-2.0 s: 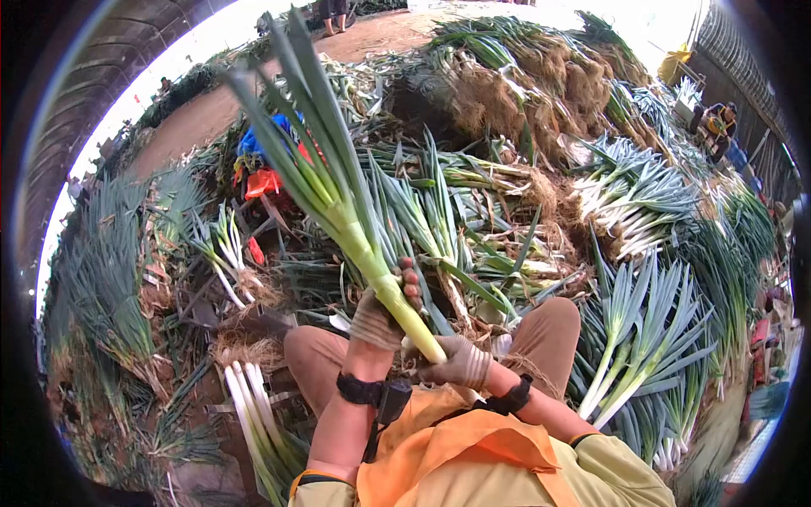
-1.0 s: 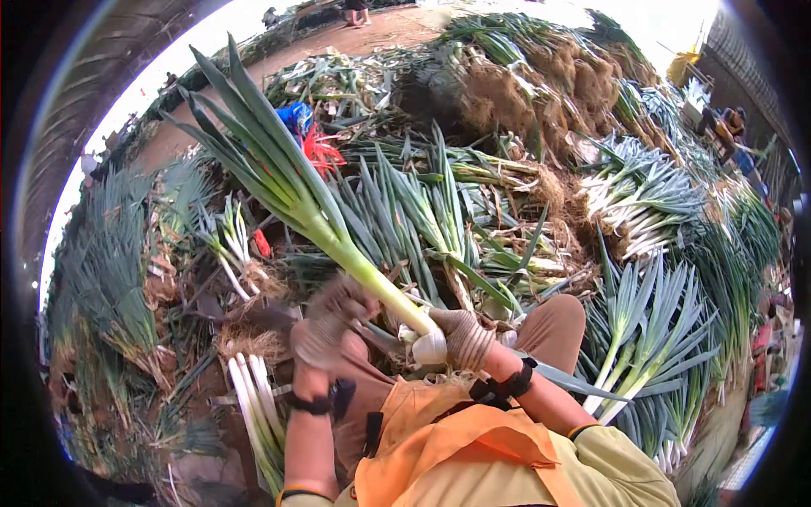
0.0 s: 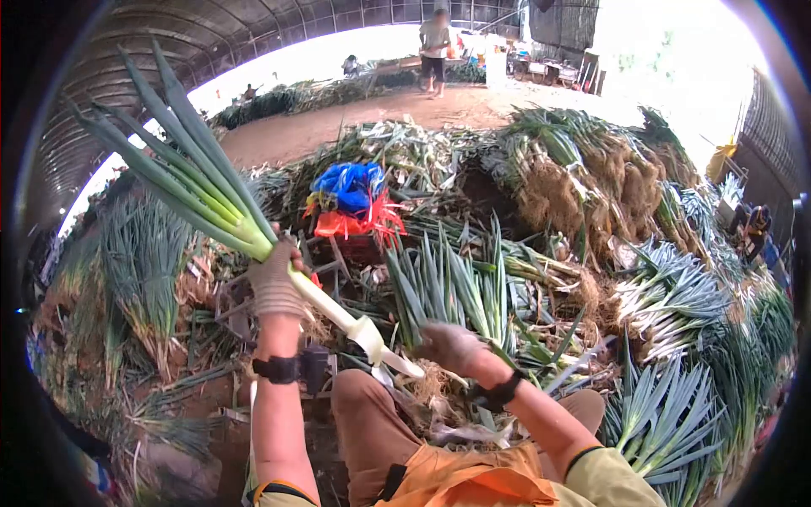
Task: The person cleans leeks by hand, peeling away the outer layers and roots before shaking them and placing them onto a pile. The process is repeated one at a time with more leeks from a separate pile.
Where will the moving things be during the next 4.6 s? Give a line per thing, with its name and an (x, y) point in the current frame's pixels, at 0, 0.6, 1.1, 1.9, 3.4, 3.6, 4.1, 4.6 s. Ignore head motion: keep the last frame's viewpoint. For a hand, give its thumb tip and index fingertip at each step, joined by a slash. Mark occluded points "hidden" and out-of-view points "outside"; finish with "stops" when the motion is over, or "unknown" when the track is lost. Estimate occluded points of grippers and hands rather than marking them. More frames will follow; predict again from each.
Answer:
leek with fanned green leaves: (279, 264) (278, 260) (327, 281) (324, 293) (344, 371) (377, 358) (580, 460) outside
left hand: (290, 239)/(281, 225) (282, 230)/(273, 225) (339, 247)/(335, 247) (341, 254)/(340, 244) (326, 340)/(328, 349) (366, 334)/(378, 340) (491, 372)/(508, 369) (621, 466)/(622, 467)
right hand: (421, 361)/(422, 336) (501, 415)/(500, 412) (438, 393)/(438, 385) (502, 430)/(500, 422) (571, 354)/(566, 343) (510, 368)/(508, 352) (599, 467)/(598, 465) outside

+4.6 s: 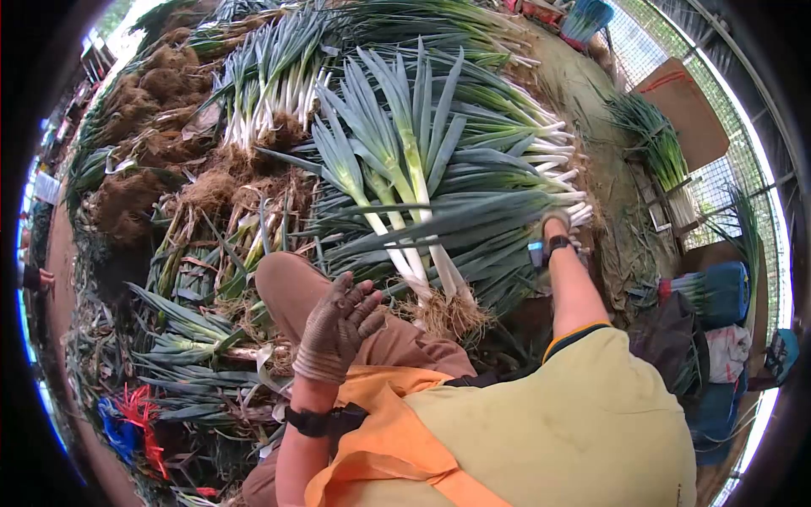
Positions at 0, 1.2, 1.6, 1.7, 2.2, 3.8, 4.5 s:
thick leek with drooping leaves: (215, 342) (215, 342) (215, 342) (212, 355) (200, 385) (194, 440) (189, 483)
left hand: (332, 301)/(348, 281) (249, 419)/(246, 411) (259, 440)/(261, 434) (252, 425)/(256, 421) (191, 403)/(198, 401) (202, 452)/(208, 436) (175, 469)/(174, 440)
right hand: (545, 213)/(548, 214) (196, 389)/(171, 384) (257, 367)/(261, 355) (252, 382)/(260, 369) (276, 422)/(268, 405) (258, 457)/(247, 446) (271, 490)/(255, 481)

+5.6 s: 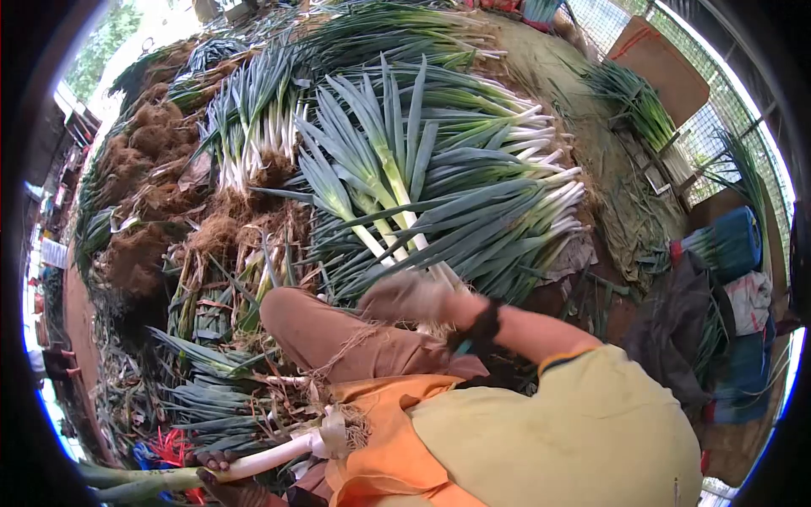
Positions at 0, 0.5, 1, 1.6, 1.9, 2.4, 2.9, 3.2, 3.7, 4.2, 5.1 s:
thick leek with drooping leaves: (215, 473) (199, 462) (205, 477) (229, 452) (204, 473) (215, 462) (248, 452) (253, 451) (239, 455) (226, 462) outside
left hand: (201, 470)/(194, 453) (192, 452)/(192, 441) (200, 460)/(207, 455) (219, 431)/(225, 429) (187, 481)/(188, 463) (215, 471)/(215, 456) (285, 437)/(290, 435) (287, 438)/(292, 439) (327, 422)/(330, 423) (205, 465)/(206, 457) outside
right hand: (374, 311)/(362, 306) (563, 200)/(564, 202) (545, 203)/(545, 209) (429, 351)/(412, 351) (319, 478)/(281, 460) (302, 453)/(298, 449) (319, 429)/(317, 414) (317, 432)/(314, 417) (294, 437)/(291, 420) (291, 464)/(261, 457) outside

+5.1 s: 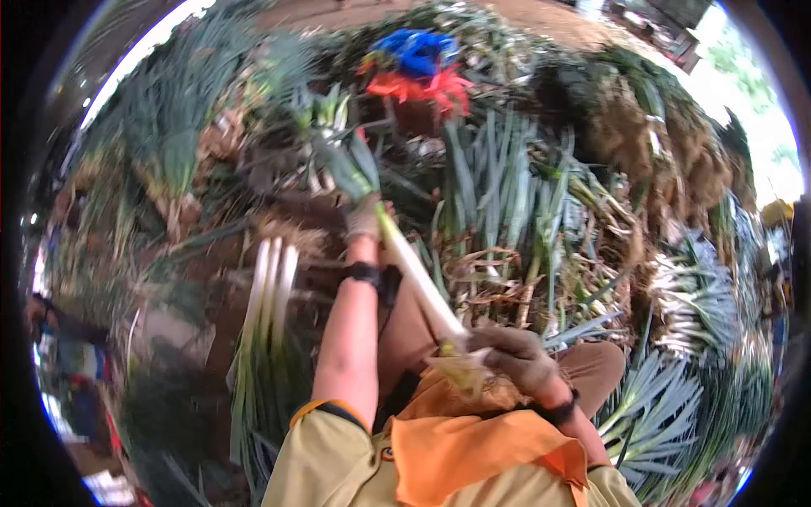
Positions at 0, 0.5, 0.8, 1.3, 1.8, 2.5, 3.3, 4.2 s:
thick leek with drooping leaves: (384, 222) (377, 225) (381, 220) (402, 217) (463, 210) (490, 248) (472, 236) (502, 222)
left hand: (377, 191)/(379, 196) (364, 192)/(373, 196) (371, 188)/(380, 199) (404, 186)/(402, 197) (461, 177)/(475, 159) (528, 224)/(527, 207) (480, 198)/(477, 184) (543, 205)/(530, 187)
right hand: (484, 358)/(473, 345) (538, 334)/(544, 299) (520, 374)/(508, 368) (602, 378)/(616, 342) (526, 418)/(512, 396) (525, 378)/(522, 379) (536, 410)/(530, 397) (544, 220)/(531, 218)

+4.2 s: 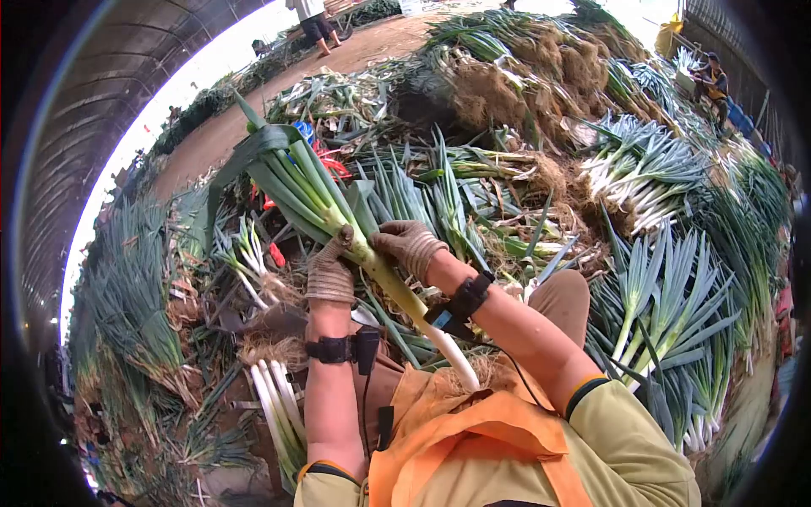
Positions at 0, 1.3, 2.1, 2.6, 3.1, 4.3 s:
thick leek with drooping leaves: (365, 253) (314, 225) (239, 271) (163, 402) (296, 367) (296, 367)
slender leek with long leaves: (454, 226) (454, 226) (454, 226) (454, 226) (454, 226) (420, 249)
left hand: (344, 231)/(346, 221) (285, 194)/(293, 195) (191, 249)/(205, 245) (135, 418)/(143, 411) (257, 434)/(267, 428) (423, 280)/(430, 280)
right hand: (371, 235)/(370, 238) (431, 369)/(432, 366) (378, 335)/(365, 331) (484, 321)/(491, 320) (474, 325)/(472, 322) (430, 326)/(437, 325)

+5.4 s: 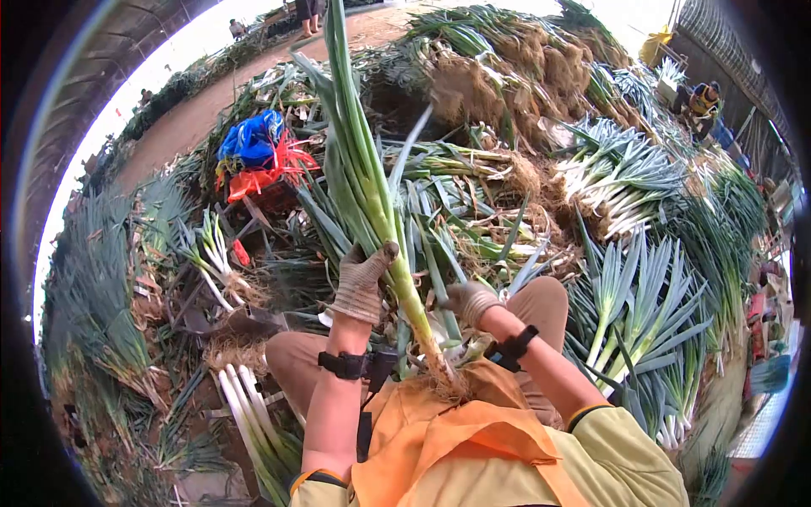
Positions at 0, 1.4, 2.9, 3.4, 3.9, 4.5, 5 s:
slender leek with long leaves: (387, 241) (445, 253) (285, 318) (280, 324) (293, 311) (351, 273) (282, 251)
left hand: (392, 247)/(384, 233) (417, 371)/(411, 363) (273, 296)/(280, 305) (264, 300)/(267, 308) (278, 289)/(285, 298) (303, 243)/(315, 226) (226, 206)/(229, 174)
right hand: (437, 305)/(445, 300) (441, 252)/(445, 244) (394, 366)/(385, 366) (521, 389)/(515, 387) (451, 354)/(435, 313) (479, 395)/(470, 380) (471, 371)/(469, 370)

